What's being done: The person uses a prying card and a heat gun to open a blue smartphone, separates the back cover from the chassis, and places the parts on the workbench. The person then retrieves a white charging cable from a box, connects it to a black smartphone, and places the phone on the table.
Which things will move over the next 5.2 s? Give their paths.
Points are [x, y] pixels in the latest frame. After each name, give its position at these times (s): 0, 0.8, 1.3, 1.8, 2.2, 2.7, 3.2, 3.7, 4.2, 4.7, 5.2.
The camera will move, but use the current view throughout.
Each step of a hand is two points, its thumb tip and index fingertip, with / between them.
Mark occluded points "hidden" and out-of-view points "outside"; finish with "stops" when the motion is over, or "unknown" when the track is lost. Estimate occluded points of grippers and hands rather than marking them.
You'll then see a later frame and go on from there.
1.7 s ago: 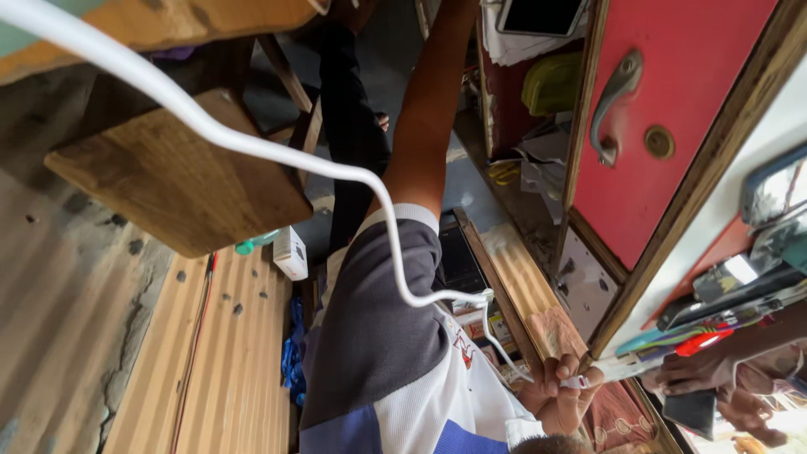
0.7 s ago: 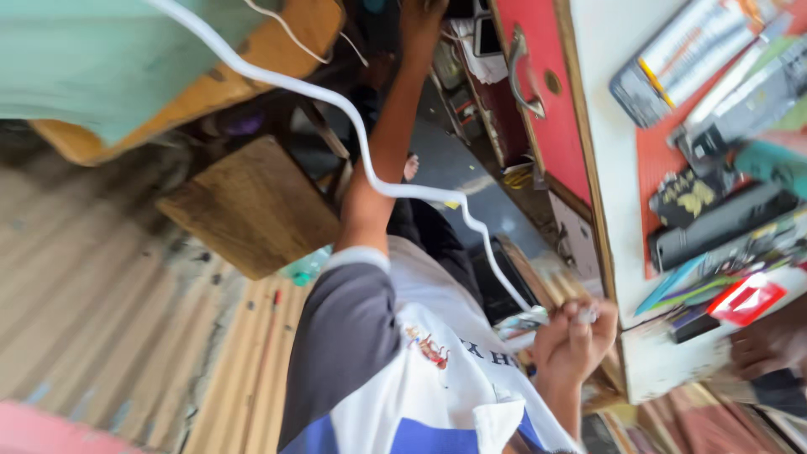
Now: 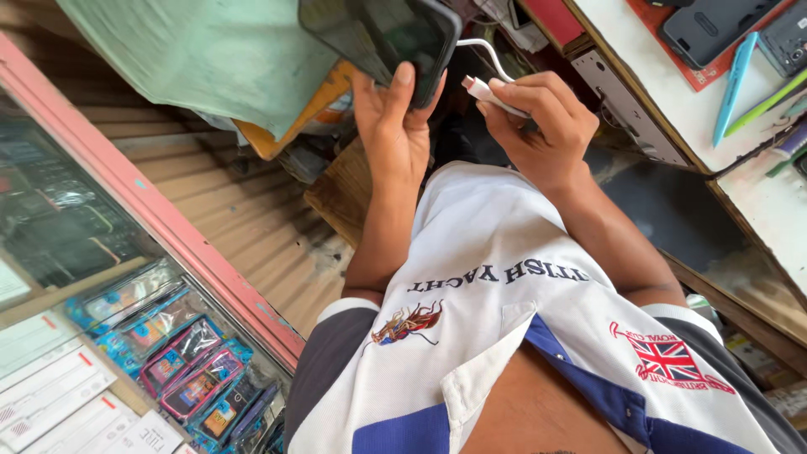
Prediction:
white charging cable: [485, 48] outside [354, 16] [310, 28] outside outside outside outside outside outside outside
black smartphone with blue lock screen: [378, 35] [426, 5] outside outside outside outside outside outside hidden hidden hidden
left hand: [406, 78]/[387, 48] [483, 73]/[433, 11] [495, 69]/[464, 20] [398, 8]/outside outside outside outside outside unknown
right hand: [487, 101]/[502, 85] [517, 96]/[540, 79] [579, 141]/[572, 139] [585, 146]/[575, 144] [589, 144]/[579, 142] [599, 143]/[589, 139] [612, 140]/[600, 137] [615, 135]/[603, 132] [615, 141]/[604, 137] [618, 139]/[608, 135] [611, 121]/[603, 117]

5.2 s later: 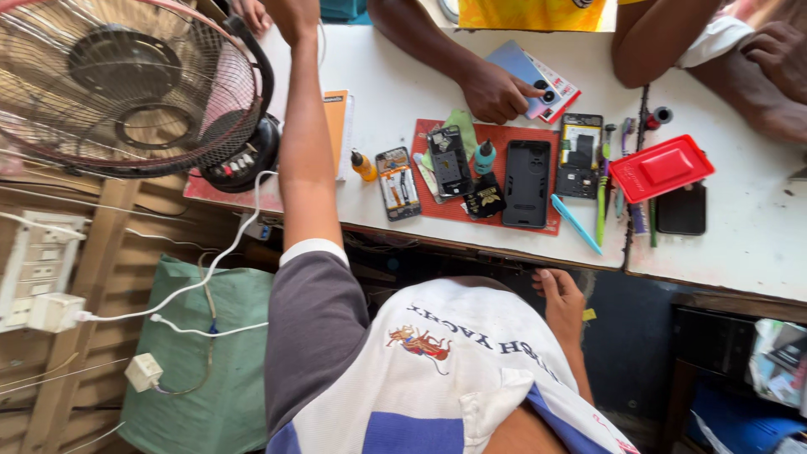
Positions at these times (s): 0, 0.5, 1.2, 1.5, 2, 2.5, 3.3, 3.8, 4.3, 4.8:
white charging cable: [229, 271] [216, 302] [378, 309] [393, 259] [333, 276] [299, 273] [408, 282] [498, 287] [518, 282] [523, 296]
black smartphone with blue lock screen: hidden hidden [270, 340] [234, 354] [193, 370] [189, 376] stops
right hand: [545, 272]/[539, 271] [484, 245]/[477, 236] [478, 276]/[470, 284] [525, 234]/[516, 243] [487, 220]/[480, 230] [476, 229]/[468, 237] [445, 295]/[440, 259] [508, 281]/[503, 276] [516, 311]/[516, 299] [526, 292]/[532, 278]

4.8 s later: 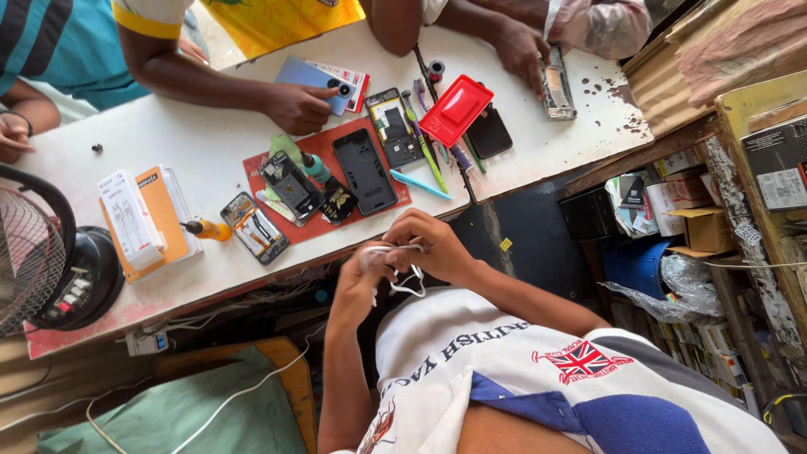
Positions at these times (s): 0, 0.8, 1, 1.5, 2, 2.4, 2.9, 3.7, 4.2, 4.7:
white charging cable: [396, 265] [398, 296] [371, 276] [381, 279] [355, 257] [329, 278] [394, 291] [360, 271] [364, 249] [368, 222]
left hand: [379, 254]/[393, 253] [405, 300]/[414, 302] [355, 273]/[370, 272] [377, 259]/[378, 257] [342, 255]/[355, 260] [307, 251]/[309, 247] [404, 314]/[405, 306] [359, 247]/[353, 250] [350, 245]/[360, 240] [181, 232]/[123, 249]
right hand: [394, 261]/[393, 246] [383, 286]/[382, 273] [385, 280]/[380, 265] [400, 297]/[393, 284] [398, 265]/[393, 251] [397, 303]/[382, 287] [413, 246]/[409, 243] [395, 272]/[394, 255] [365, 257]/[353, 229] [367, 206]/[361, 201]

